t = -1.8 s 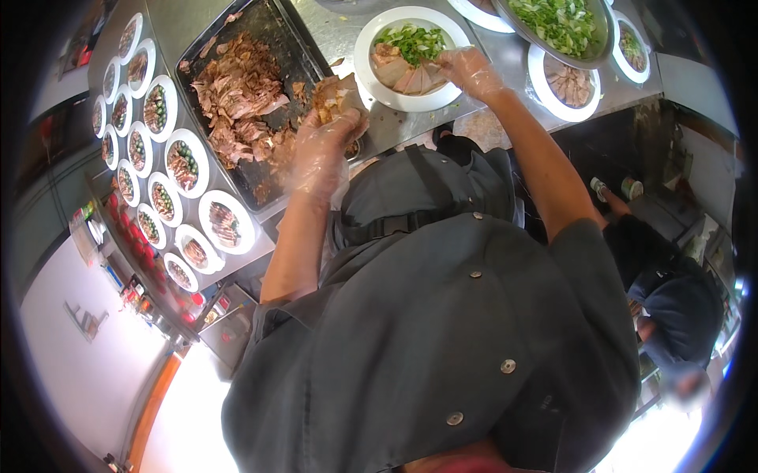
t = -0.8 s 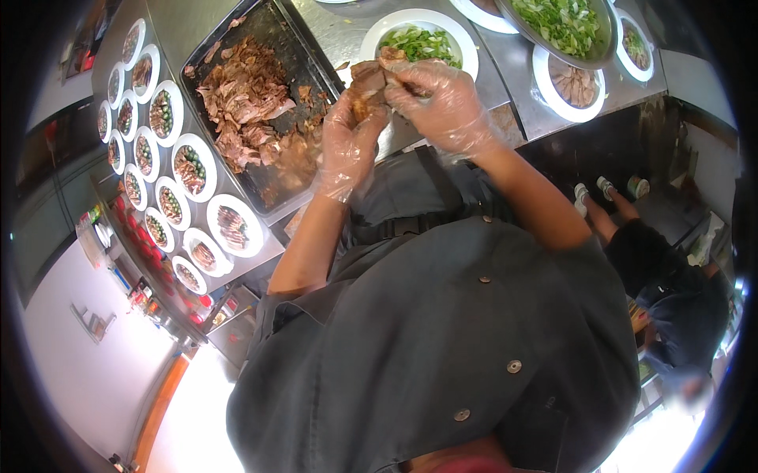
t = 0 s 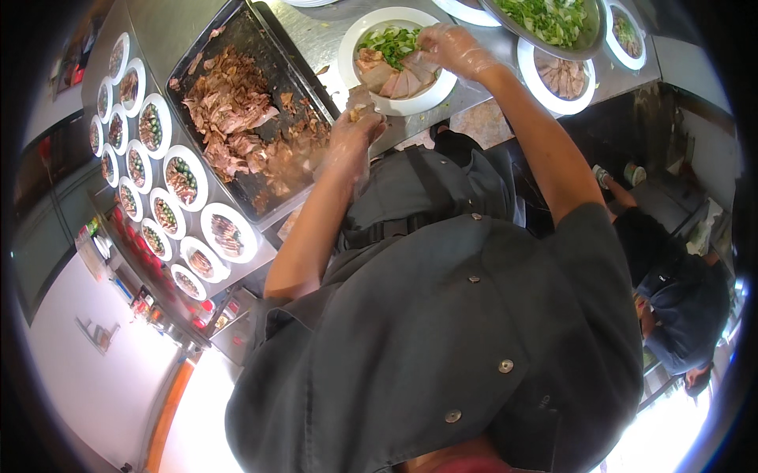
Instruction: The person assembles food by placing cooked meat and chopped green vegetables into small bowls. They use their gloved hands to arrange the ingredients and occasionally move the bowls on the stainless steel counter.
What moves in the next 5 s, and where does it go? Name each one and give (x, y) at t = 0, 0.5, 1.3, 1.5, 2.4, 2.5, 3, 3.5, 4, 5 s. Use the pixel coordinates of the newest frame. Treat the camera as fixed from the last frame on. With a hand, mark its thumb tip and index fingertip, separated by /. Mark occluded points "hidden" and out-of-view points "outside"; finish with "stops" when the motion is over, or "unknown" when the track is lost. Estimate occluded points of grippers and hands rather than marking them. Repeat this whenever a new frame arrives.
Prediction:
stack of cooked meat slices: (360, 104) (347, 72) (363, 82) (357, 84) (324, 83) (324, 85) (329, 95) (352, 97) (363, 102) (378, 89)
thin meat slice: hidden hidden hidden hidden (354, 86) (348, 85) (395, 81) (394, 84) hidden hidden
left hand: (376, 115)/(373, 106) (365, 82)/(365, 78) (378, 96)/(371, 87) (372, 96)/(370, 85) (337, 88)/(332, 77) (340, 86)/(334, 75) (334, 96)/(332, 89) (346, 101)/(353, 91) (380, 111)/(368, 95) (395, 100)/(384, 87)
right hand: (426, 51)/(422, 42) (435, 70)/(448, 77) (390, 71)/(399, 72) (394, 68)/(403, 68) (366, 80)/(369, 67) (353, 98)/(355, 76) (401, 77)/(406, 71) (401, 79)/(407, 70) (374, 108)/(378, 95) (407, 75)/(409, 66)

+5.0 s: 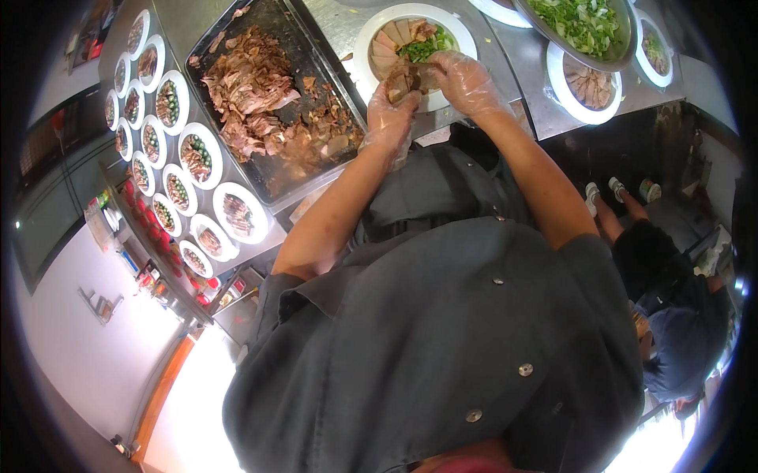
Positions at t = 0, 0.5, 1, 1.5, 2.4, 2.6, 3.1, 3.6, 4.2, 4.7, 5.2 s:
stack of cooked meat slices: (402, 82) (349, 102) (327, 117) (311, 105) (335, 78) (340, 74) (323, 83) (387, 78) (397, 95) (393, 104) (402, 84)
left hand: (419, 94)/(408, 79) (368, 104)/(356, 89) (347, 122)/(339, 107) (331, 109)/(327, 104) (329, 79)/(343, 70) (327, 83)/(344, 75) (335, 108)/(327, 76) (411, 103)/(394, 59) (394, 112)/(397, 79) (398, 102)/(393, 98) (414, 90)/(409, 86)
right hand: (432, 70)/(434, 61) (434, 94)/(417, 79) (419, 88)/(407, 73) (397, 85)/(384, 60) (412, 53)/(422, 32) (367, 81)/(370, 57) (347, 116)/(337, 85) (396, 78)/(379, 55) (437, 101)/(430, 89) (441, 64)/(436, 53) (432, 63)/(427, 55)

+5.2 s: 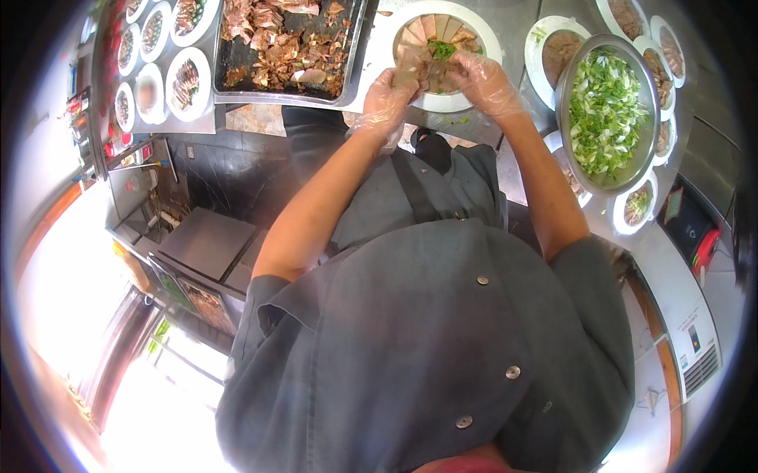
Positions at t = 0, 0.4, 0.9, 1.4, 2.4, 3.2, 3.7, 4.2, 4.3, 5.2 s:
stack of cooked meat slices: (410, 67) (414, 68) (423, 77) (433, 75) (425, 77) (407, 80) (427, 69) (425, 69) (409, 63) (430, 75)
thin meat slice: hidden hidden hidden hidden hidden hidden hidden (438, 78) (453, 73) (472, 79)
left hand: (416, 80)/(414, 73) (419, 80)/(418, 69) (431, 80)/(431, 61) (437, 96)/(437, 64) (415, 74)/(428, 60) (393, 80)/(407, 68) (416, 79)/(423, 60) (414, 70)/(425, 54) (393, 60)/(399, 50) (409, 48)/(412, 17)
right hand: (450, 71)/(452, 62) (452, 67)/(457, 53) (439, 75)/(448, 67) (450, 89)/(459, 81) (443, 75)/(449, 62) (466, 57)/(457, 44) (444, 80)/(451, 71) (443, 89)/(450, 79) (465, 72)/(472, 64) (483, 92)/(486, 83)

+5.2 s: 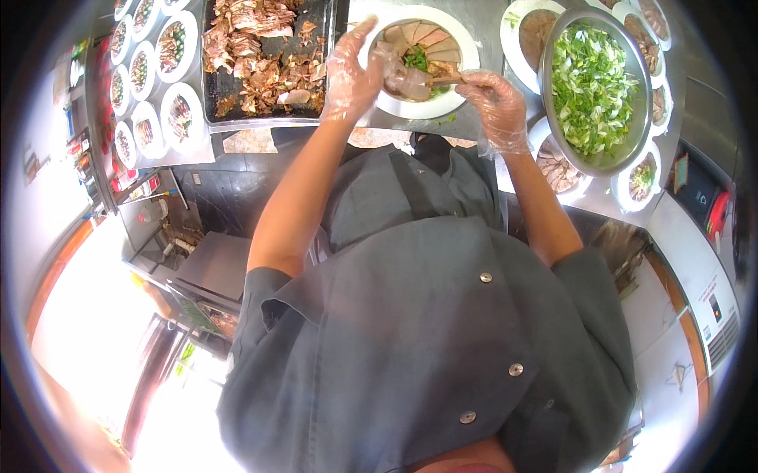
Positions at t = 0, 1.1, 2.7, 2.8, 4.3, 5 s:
thin meat slice: (448, 77) (432, 71) hidden hidden hidden hidden
left hand: (381, 56)/(377, 25) (398, 93)/(392, 91) (411, 90)/(383, 55) (413, 91)/(382, 55) (377, 56)/(383, 44) (387, 34)/(399, 26)
right hand: (461, 88)/(462, 79) (428, 78)/(433, 65) (409, 56)/(411, 44) (403, 51)/(404, 38) (407, 28)/(400, 25) (425, 41)/(420, 38)

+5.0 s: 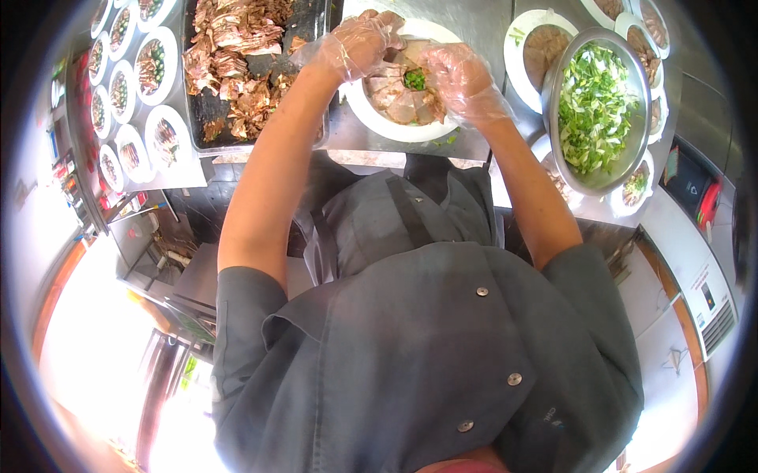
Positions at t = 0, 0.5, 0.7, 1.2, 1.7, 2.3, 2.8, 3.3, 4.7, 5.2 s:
small piece of cooked meat: hidden hidden hidden hidden hidden hidden hidden hidden (253, 93) (234, 101)
left hand: (386, 50)/(398, 40) (385, 42)/(384, 34) (373, 48)/(375, 35) (379, 68)/(386, 57) (384, 68)/(394, 46) (391, 90)/(394, 60) (394, 114)/(390, 109) (416, 116)/(404, 116) (259, 96)/(260, 83) (234, 107)/(232, 98)
right hand: (429, 62)/(424, 58) (410, 43)/(406, 42) (412, 43)/(413, 43) (409, 49)/(412, 45) (418, 47)/(417, 42) (440, 65)/(433, 53) (438, 112)/(442, 107) (439, 122)/(437, 117) (349, 112)/(331, 108) (293, 86)/(290, 79)

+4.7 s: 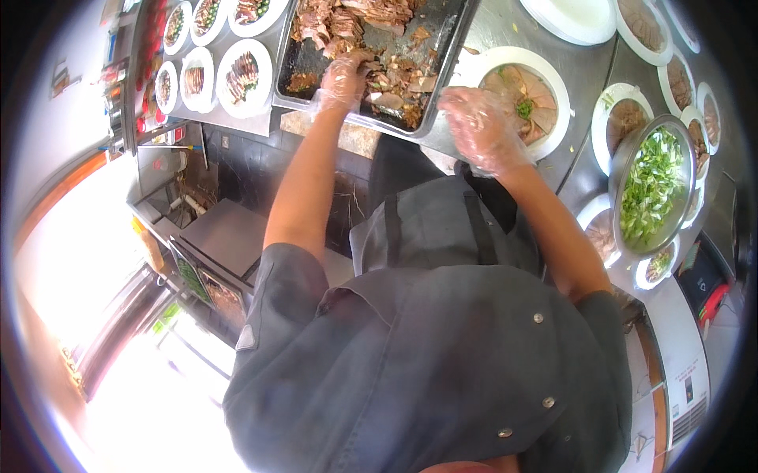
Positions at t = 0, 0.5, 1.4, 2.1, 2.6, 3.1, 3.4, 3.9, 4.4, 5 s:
small piece of cooked meat: (359, 61) (337, 62) (367, 48) (520, 107) (521, 109) (519, 108) (519, 108) (519, 108) (519, 108) hidden
small scrap of cooked meat: hidden hidden hidden hidden hidden hidden hidden (341, 64) (397, 67) (515, 105)
left hand: (364, 67)/(369, 55) (337, 67)/(335, 58) (362, 53)/(356, 39) (511, 100)/(509, 96) (514, 93)/(510, 90) (417, 83)/(416, 78) (352, 73)/(356, 57) (344, 68)/(341, 65) (393, 73)/(394, 63) (517, 96)/(506, 90)
right hand: (459, 115)/(445, 105) (406, 71)/(405, 63) (397, 58)/(396, 48) (533, 122)/(536, 115) (536, 125)/(543, 123) (530, 116)/(542, 111) (514, 107)/(519, 100) (391, 65)/(402, 59) (403, 75)/(413, 77) (520, 119)/(532, 115)

